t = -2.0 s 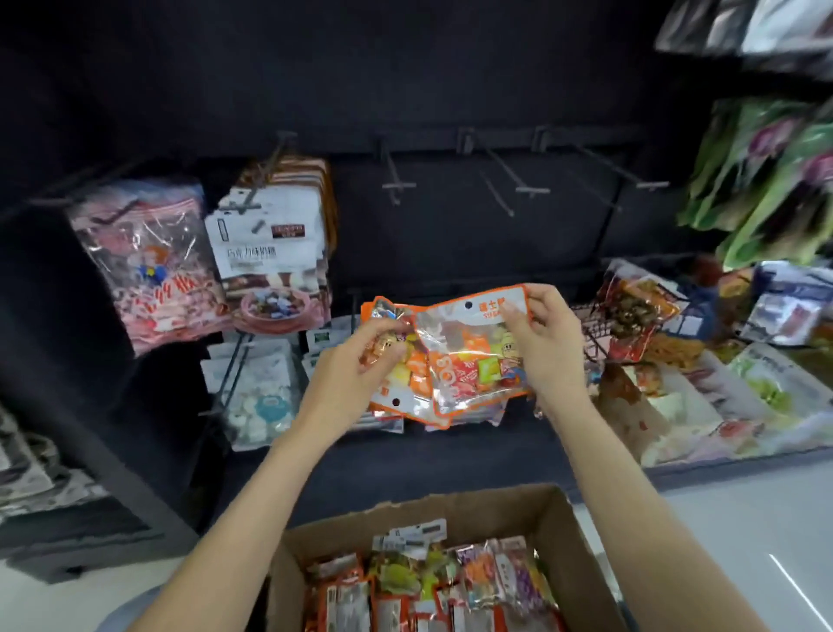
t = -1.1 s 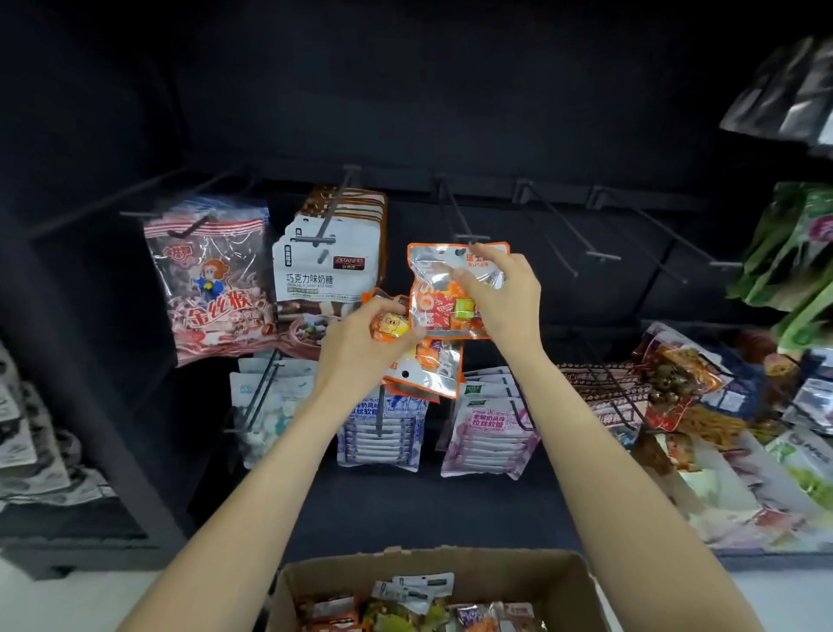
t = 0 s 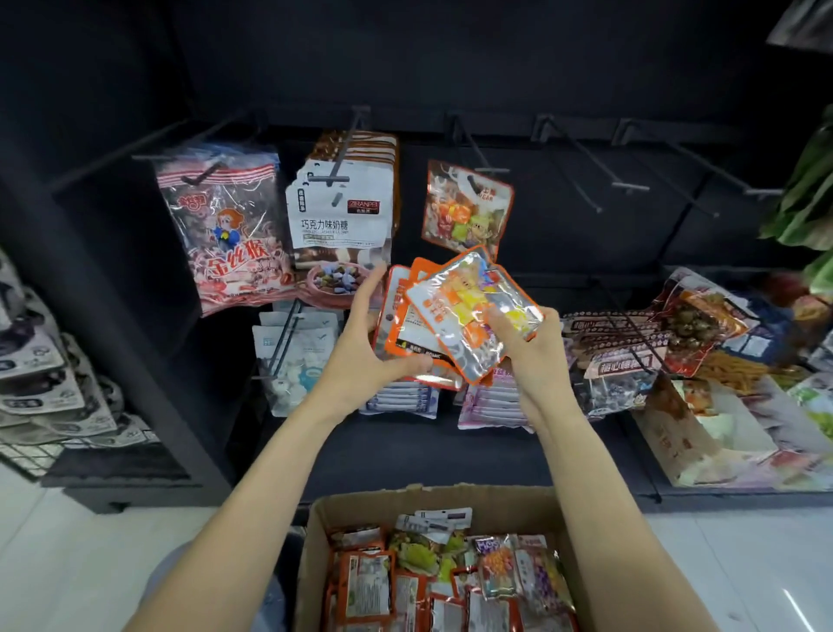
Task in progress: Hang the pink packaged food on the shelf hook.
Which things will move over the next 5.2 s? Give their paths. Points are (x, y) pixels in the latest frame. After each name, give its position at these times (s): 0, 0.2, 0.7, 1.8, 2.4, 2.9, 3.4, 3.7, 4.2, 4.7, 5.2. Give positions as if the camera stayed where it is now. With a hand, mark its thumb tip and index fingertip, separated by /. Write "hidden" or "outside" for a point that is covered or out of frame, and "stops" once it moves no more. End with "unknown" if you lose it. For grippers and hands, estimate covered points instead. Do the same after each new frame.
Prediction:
orange-edged candy packet with yellow and purple sweets: (475, 313) (478, 312) (454, 338) (493, 220) (471, 206) (483, 186) (483, 186) (483, 186) (483, 186) (483, 186) hidden
orange-edged candy packet with green and orange sweets: (419, 319) (420, 314) (418, 367) (465, 304) (437, 308) (424, 304) (462, 321) (497, 297) (477, 257) (475, 233) (468, 197)
orange-edged jelly bean packet: (392, 306) (388, 301) (394, 338) hidden (407, 325) (384, 276) (432, 298) (426, 350) (418, 289) (429, 279) (426, 293)
left hand: (435, 360)/(390, 264) (417, 337)/(400, 294) (415, 330)/(422, 312) (436, 260)/(449, 220) (414, 277)/(424, 241) (390, 289)/(383, 253) (456, 311)/(436, 270) (419, 287)/(427, 296) (443, 236)/(431, 222) (447, 209)/(431, 202) (423, 271)/(429, 248)
right hand: (487, 308)/(510, 308) (491, 305)/(517, 307) (463, 339)/(509, 264) (497, 216)/(533, 217) (470, 200)/(504, 217) (462, 330)/(481, 300) (434, 365)/(464, 280) (496, 318)/(546, 258) (502, 261)/(535, 239) (504, 238)/(516, 213) (487, 221)/(503, 196)

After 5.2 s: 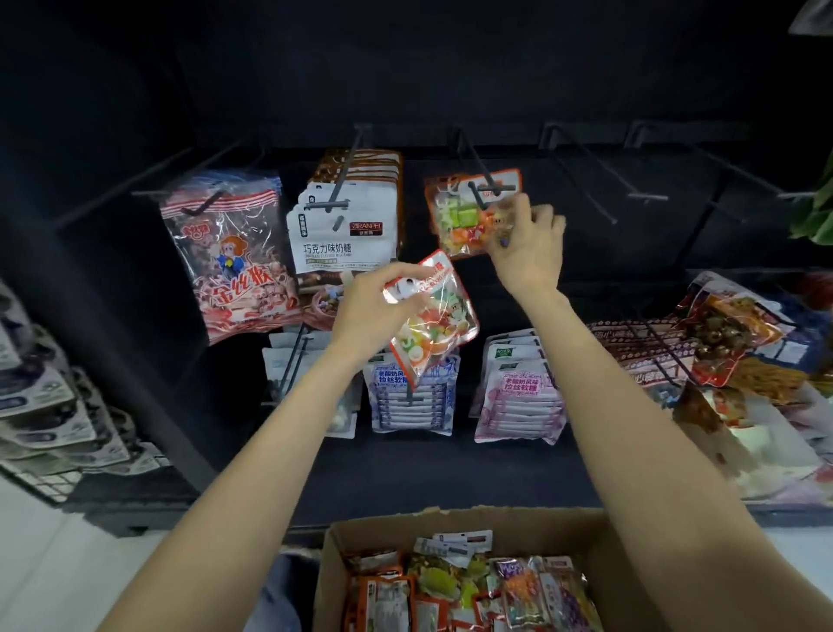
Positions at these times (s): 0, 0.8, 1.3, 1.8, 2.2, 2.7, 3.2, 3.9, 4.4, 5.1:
orange-edged candy packet with green and orange sweets: (474, 212) (474, 184) hidden hidden hidden hidden hidden hidden hidden hidden
orange-edged jelly bean packet: (432, 317) (477, 246) (469, 233) (462, 203) stops
orange-edged candy packet with green, purple and orange sweets: hidden hidden hidden hidden hidden hidden hidden hidden (420, 539) (522, 511)
left hand: (428, 293)/(434, 270) (471, 278)/(460, 214) (460, 252)/(446, 198) (472, 265)/(444, 203) (415, 436)/(418, 416) (344, 536)/(332, 510) (319, 537)/(332, 520) (321, 536)/(334, 521) (392, 499)/(396, 527) (457, 509)/(451, 495)
right hand: (494, 236)/(511, 210) (505, 240)/(519, 198) (480, 246)/(500, 195) (480, 269)/(497, 220) (488, 457)/(479, 449) outside/(430, 577) (384, 605)/(396, 564) outside/(383, 597) (442, 562)/(465, 490) (483, 590)/(476, 533)

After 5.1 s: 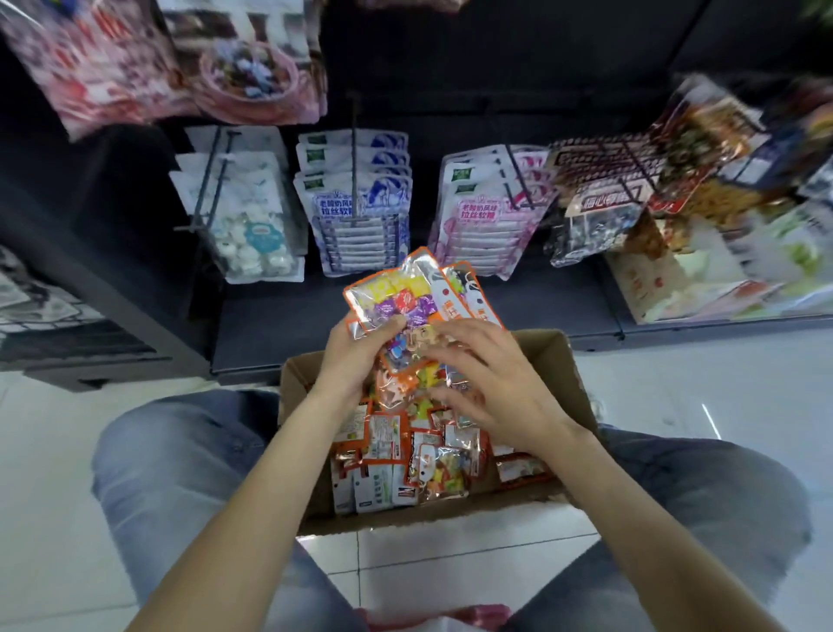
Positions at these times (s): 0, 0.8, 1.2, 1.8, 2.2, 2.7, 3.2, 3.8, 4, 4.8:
orange-edged candy packet with green, purple and orange sweets: (469, 297) (500, 176) outside outside outside outside outside outside outside hidden
orange-edged candy packet with yellow, red and purple sweets: (397, 302) (356, 244) (344, 55) (344, 2) (367, 53) (373, 55) (410, 5) (445, 6) outside outside
orange-edged candy packet with red, orange and yellow sweets: (404, 381) (364, 322) (371, 159) (357, 82) (349, 105) (339, 134) (386, 133) (349, 110) (369, 65) (340, 86)
left hand: (406, 321)/(400, 311) (353, 254)/(334, 228) (380, 89)/outside (367, 33)/outside (359, 41)/outside (380, 61)/outside (407, 12)/outside outside/(367, 3) outside (360, 25)/(351, 8)
right hand: (429, 383)/(423, 338) (537, 198)/(534, 202) outside outside outside (445, 15)/outside (450, 71)/(461, 54) outside outside outside

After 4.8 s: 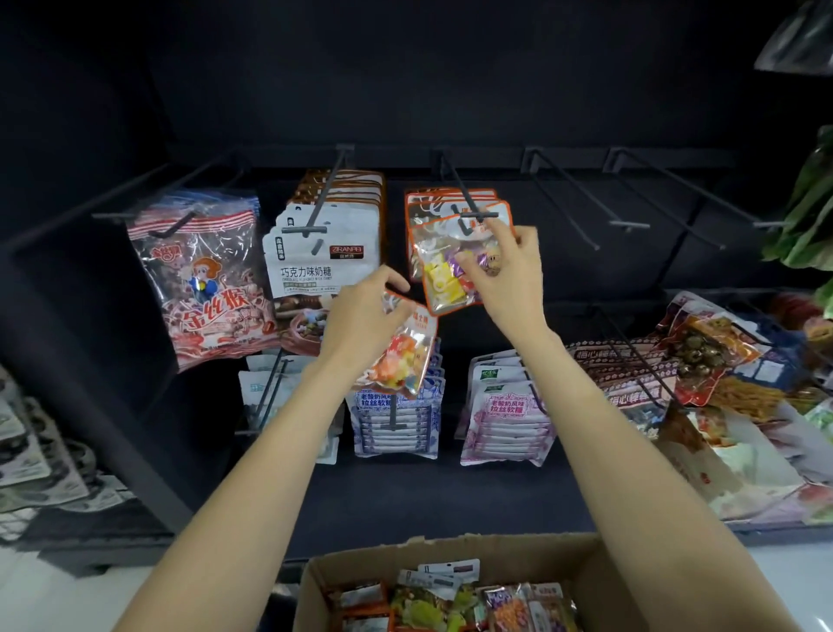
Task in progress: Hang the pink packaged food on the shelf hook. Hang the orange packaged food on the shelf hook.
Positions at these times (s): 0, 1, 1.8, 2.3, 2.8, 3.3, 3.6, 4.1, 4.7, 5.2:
orange-edged candy packet with yellow, red and purple sweets: (458, 258) (462, 211) hidden hidden hidden hidden hidden hidden hidden hidden
orange-edged candy packet with red, orange and yellow sweets: (397, 345) (477, 279) (455, 236) stops
white and green star gummy pouch: hidden hidden hidden (452, 596) (452, 596) (426, 592) (426, 592) (554, 536) (760, 452) (745, 324)
white and green star gummy pouch: hidden hidden hidden (430, 603) (430, 603) (417, 597) (418, 594) (518, 564) (641, 432) (706, 362)
left hand: (414, 299)/(408, 288) (463, 288)/(448, 234) (443, 246)/(429, 198) (438, 413)/(442, 380) (386, 566)/(393, 536) (376, 574)/(383, 531) (383, 574)/(384, 529) (501, 545)/(495, 522) (587, 403)/(572, 357) (708, 339)/(674, 297)
right hand: (460, 255)/(484, 214) (499, 292)/(535, 251) (474, 251)/(504, 221) (517, 440)/(508, 437) outside/(510, 600) (438, 595)/(462, 574) (441, 593)/(446, 581) (548, 525)/(548, 512) (765, 432)/(824, 404) (773, 297)/(788, 257)

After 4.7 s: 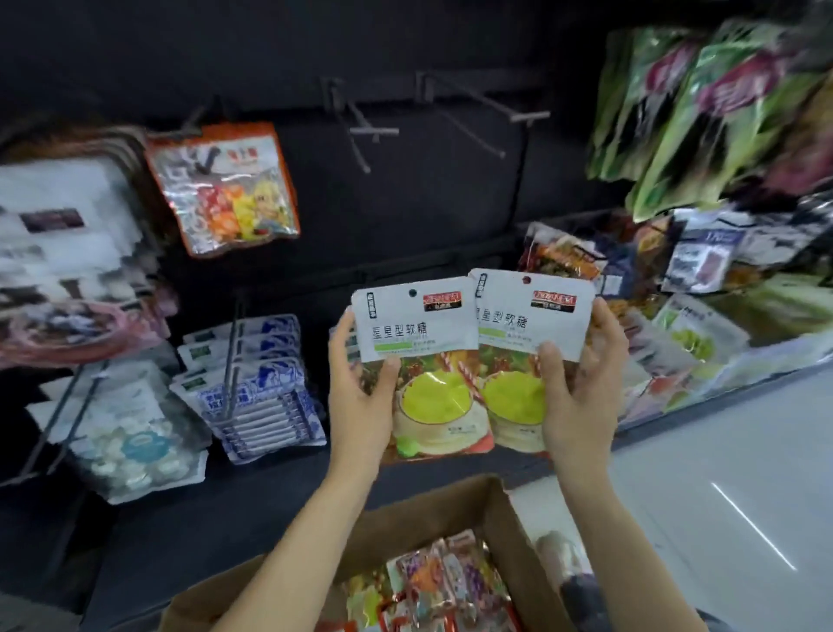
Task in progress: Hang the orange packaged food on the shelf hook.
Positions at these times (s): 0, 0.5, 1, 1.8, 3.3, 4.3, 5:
white and green star gummy pouch: (527, 361) (511, 233) (495, 235) (479, 187) (479, 187) hidden hidden
white and green star gummy pouch: (423, 369) (463, 278) (456, 282) (484, 293) (446, 180) hidden hidden
left hand: (394, 352)/(354, 304) (482, 256)/(453, 220) (475, 264)/(442, 221) (453, 251)/(474, 244) (431, 242)/(416, 172) (215, 582)/(222, 558) (199, 600)/(227, 565)
right hand: (552, 340)/(597, 301) (542, 203)/(550, 159) (528, 210)/(524, 171) (563, 193)/(520, 196) (448, 219)/(459, 178) outside/(297, 625) outside

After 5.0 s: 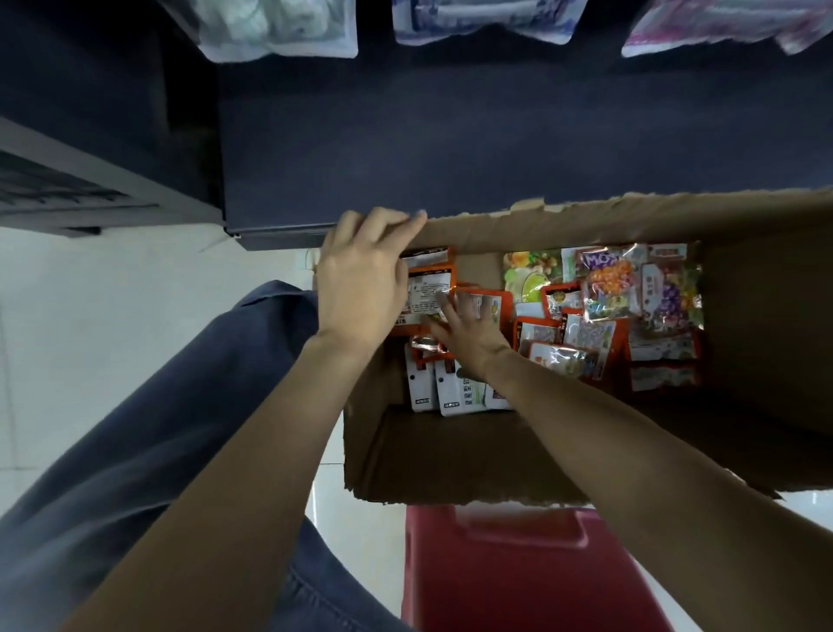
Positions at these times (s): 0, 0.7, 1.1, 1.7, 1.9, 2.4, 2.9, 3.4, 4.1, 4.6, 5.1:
orange-edged Mosaic jelly bean packet: hidden hidden hidden outside outside outside outside (735, 326) hidden hidden hidden
bunch of orange Mosaic jelly bean packets: (427, 297) (446, 290) (466, 310) (657, 395) (698, 397) (711, 374) (581, 337) (584, 315) hidden hidden hidden
left hand: (389, 248)/(418, 210) (388, 246)/(419, 207) (403, 235)/(419, 198) (659, 459)/(670, 377) (712, 488)/(693, 373) (741, 433)/(724, 361) (648, 389)/(618, 342) (678, 377)/(640, 315) unknown
right hand: (469, 358)/(425, 305) (469, 297)/(439, 278) (496, 303)/(496, 292) (809, 431)/(792, 334) outside outside outside (802, 292)/(816, 262) unknown

